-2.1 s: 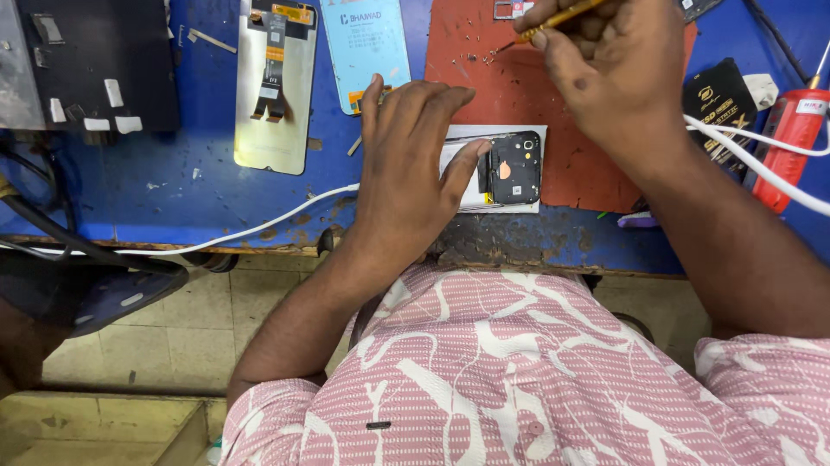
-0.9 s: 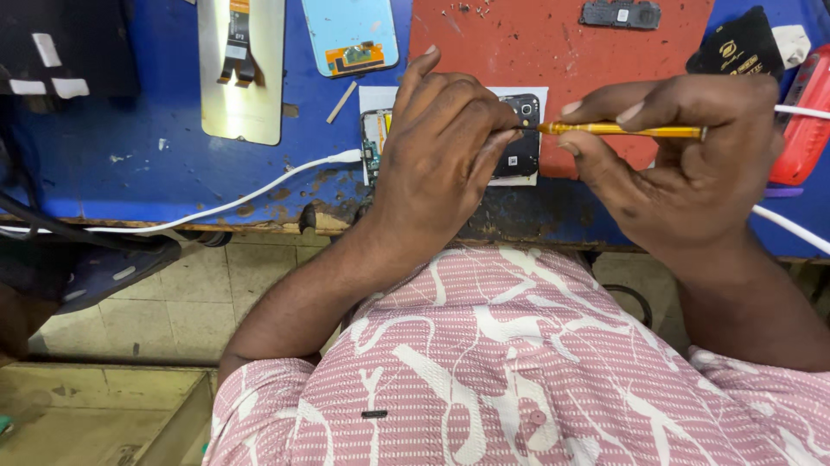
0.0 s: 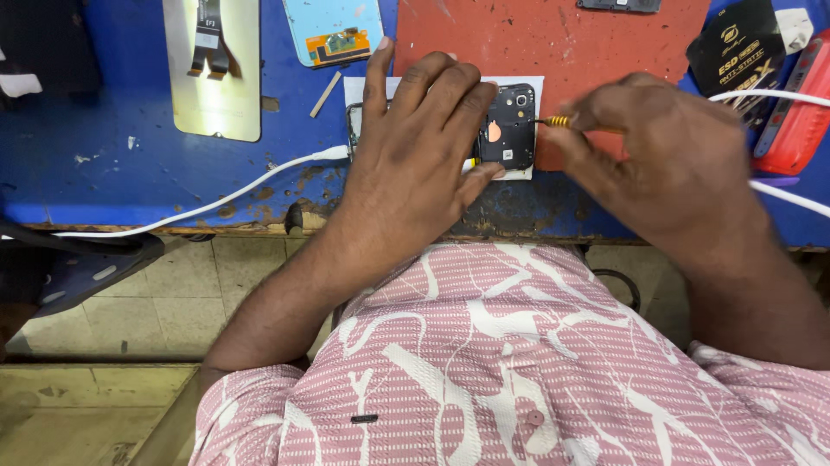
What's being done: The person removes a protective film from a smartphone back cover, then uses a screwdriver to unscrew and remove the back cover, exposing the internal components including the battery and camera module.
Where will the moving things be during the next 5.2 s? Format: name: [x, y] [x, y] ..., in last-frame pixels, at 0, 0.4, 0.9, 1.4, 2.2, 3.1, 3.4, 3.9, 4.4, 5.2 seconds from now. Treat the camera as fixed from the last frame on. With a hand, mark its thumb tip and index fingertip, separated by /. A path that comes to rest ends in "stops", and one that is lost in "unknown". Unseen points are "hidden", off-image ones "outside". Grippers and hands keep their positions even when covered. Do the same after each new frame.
gold precision screwdriver: [565, 122] [576, 117] [589, 112] [589, 101] outside [606, 112] [592, 129] [547, 172] [498, 169] hidden
opened black smartphone: [499, 129] [501, 129] [502, 132] [497, 129] [495, 131] [495, 131] [495, 131] [476, 125] [483, 116] [487, 119]
left hand: [495, 175]/[488, 88] [494, 177]/[487, 89] [496, 177]/[488, 89] [493, 176]/[485, 88] [449, 96]/[439, 55] [498, 132]/[488, 117] [499, 149]/[487, 129] [469, 181]/[468, 91] [471, 172]/[471, 89] [476, 178]/[475, 90]
right hand: [555, 135]/[593, 108] [542, 139]/[572, 132] [544, 139]/[563, 117] [552, 112]/[580, 86] [550, 7]/outside [567, 119]/[651, 89] [561, 145]/[619, 110] [518, 178]/[544, 170] [494, 187]/[514, 173] [508, 183]/[548, 177]

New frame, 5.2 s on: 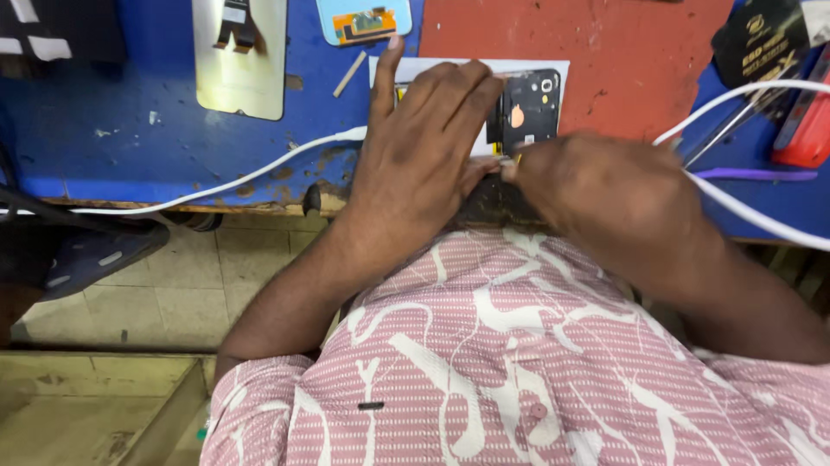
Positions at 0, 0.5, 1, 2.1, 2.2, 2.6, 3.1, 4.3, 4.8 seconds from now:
gold precision screwdriver: hidden hidden hidden [634, 118] [615, 130] [633, 133] [635, 128] [592, 82] [578, 75]
opened black smartphone: [506, 111] [509, 121] [527, 110] [527, 110] [527, 110] [527, 110] [527, 110] [483, 123] [485, 124]
left hand: [490, 172]/[494, 83] [503, 183]/[503, 87] [472, 99]/[462, 53] [522, 126]/[513, 116] [521, 127]/[514, 115] [528, 133]/[514, 125] [531, 137]/[517, 126] [490, 175]/[469, 72] [490, 178]/[474, 76]
right hand: [522, 177]/[562, 172] [606, 33]/[614, 23] outside/[608, 20] [594, 125]/[675, 96] [572, 137]/[659, 106] [595, 133]/[678, 109] [592, 130]/[679, 101] [559, 72]/[610, 62] [554, 81]/[593, 50]

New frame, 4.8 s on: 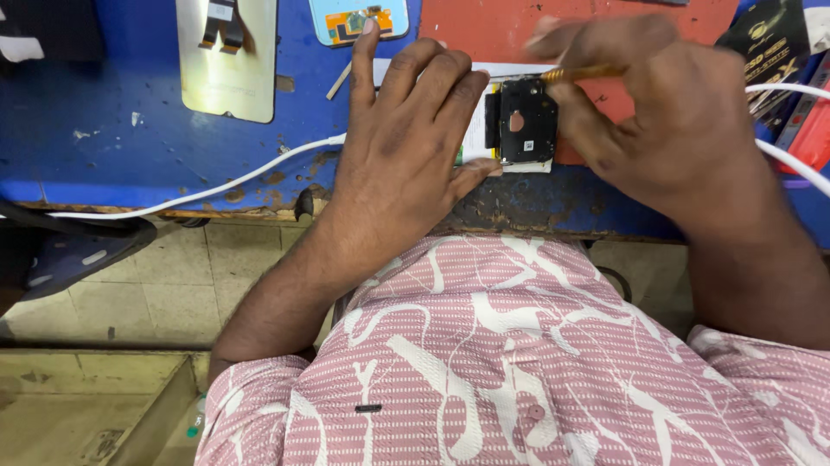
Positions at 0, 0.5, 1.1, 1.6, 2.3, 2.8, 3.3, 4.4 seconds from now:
gold precision screwdriver: [584, 73] [579, 70] [574, 68] [615, 55] [677, 37] [646, 119] [629, 156] [605, 154]
opened black smartphone: [488, 122] [491, 123] [490, 123] [477, 122] [517, 124] [517, 124] [517, 124] [502, 114]
left hand: [492, 177]/[477, 73] [497, 176]/[479, 73] [490, 177]/[479, 74] [518, 174]/[483, 59] [513, 104]/[505, 69] [522, 123]/[518, 113] [521, 189]/[529, 89] [491, 168]/[499, 75]
right hand: [558, 79]/[600, 48] [546, 80]/[569, 73] [539, 92]/[577, 56] outside/[608, 14] [622, 72]/[688, 16] [604, 128]/[687, 93] [590, 153]/[655, 129] [567, 164]/[613, 124]

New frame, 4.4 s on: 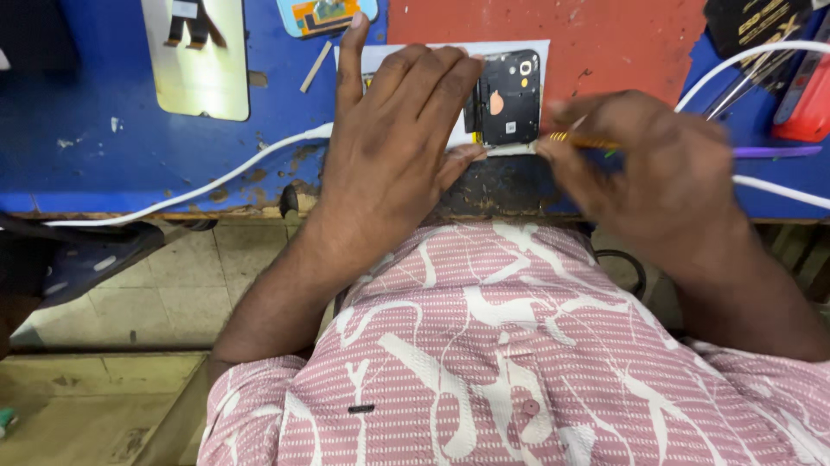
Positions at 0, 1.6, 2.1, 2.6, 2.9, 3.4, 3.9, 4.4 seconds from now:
gold precision screwdriver: [586, 140] hidden [638, 26] [610, 87] [576, 101] [514, 108] [538, 99] [555, 76]
left hand: [475, 159]/[475, 63] [453, 98]/[438, 36] [494, 89]/[480, 65] [492, 101]/[484, 90] [504, 156]/[490, 66] [476, 165]/[456, 58] [476, 170]/[460, 63] [478, 168]/[465, 63]

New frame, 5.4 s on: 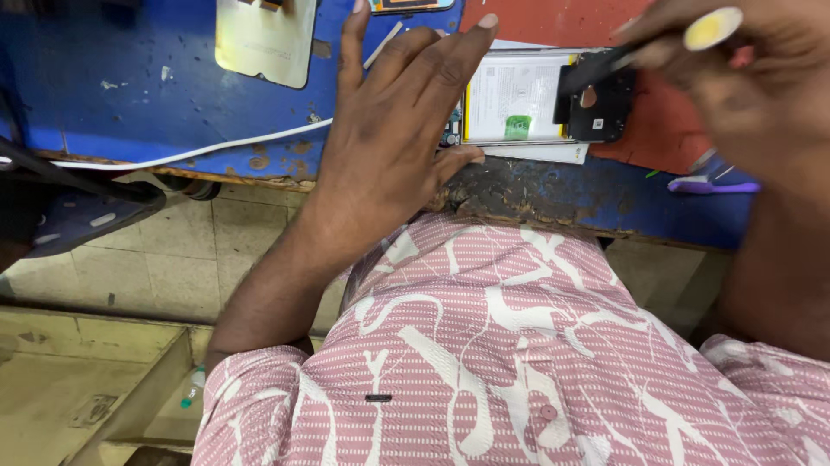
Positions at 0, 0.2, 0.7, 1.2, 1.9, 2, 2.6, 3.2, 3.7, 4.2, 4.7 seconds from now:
gold precision screwdriver: [694, 36] [538, 54] [474, 53] [467, 54] [454, 60] [451, 61] [453, 56] [447, 61] [453, 66] [443, 70] [559, 122]
opened black smartphone: [525, 96] [523, 107] [515, 122] [511, 123] [510, 126] [507, 126] [507, 126] [503, 128] [504, 129] [501, 131] [495, 111]
black phone speaker module: [594, 70] [497, 107] [468, 112] [469, 116] [471, 119] [468, 118] [468, 120] [464, 120] [466, 127] [463, 124] [455, 116]
left hand: [477, 162]/[481, 29] [468, 173]/[455, 50] [446, 164]/[455, 149] [444, 166]/[460, 156] [441, 171]/[456, 160] [443, 170]/[460, 158] [432, 174]/[453, 163] [441, 174]/[459, 161] [440, 173]/[453, 168] [439, 173]/[457, 161] [431, 178]/[448, 166]
right hand: [627, 48]/[619, 43] [539, 69]/[529, 56] [479, 70]/[464, 43] [483, 61]/[466, 59] [478, 69]/[447, 53] [480, 66]/[454, 56] [474, 62]/[448, 60] [476, 67]/[447, 61] [478, 77]/[452, 64] [469, 79]/[442, 55] [493, 114]/[496, 76]

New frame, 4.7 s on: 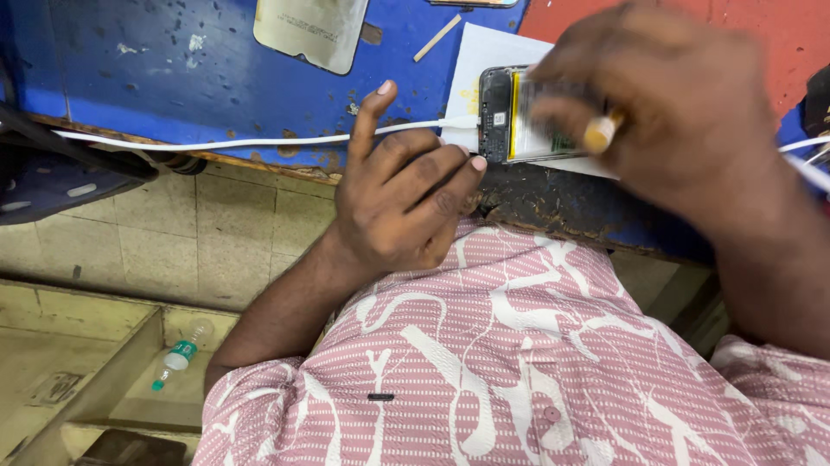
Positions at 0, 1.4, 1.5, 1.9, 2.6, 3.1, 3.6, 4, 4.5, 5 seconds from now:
gold precision screwdriver: [603, 129] [521, 172] [533, 177] [525, 188] [531, 177] [550, 174] [552, 186] [547, 184] [561, 192] [549, 181]
opened black smartphone: [534, 114] [583, 84] [580, 81] [588, 87] [583, 81] [609, 81] [602, 88] [596, 86] [599, 92] [601, 93]
black phone speaker module: [494, 116] [488, 126] [490, 124] [490, 135] [493, 134] [515, 126] [510, 123] [504, 125] [510, 115] [510, 116]
left hand: [458, 177]/[477, 167] [460, 146]/[472, 116] [466, 150]/[474, 111] [481, 169]/[477, 116] [490, 171]/[478, 105] [499, 158]/[495, 102] [496, 157]/[490, 81] [495, 159]/[494, 75] [489, 161]/[493, 69] [492, 162]/[496, 64]
right hand: [533, 117]/[543, 78] [498, 170]/[501, 106] [493, 168]/[499, 104] [492, 179]/[511, 126] [495, 184]/[493, 84] [516, 170]/[534, 73] [518, 183]/[533, 69] [511, 171]/[519, 115] [519, 173]/[532, 140] [515, 161]/[531, 143]

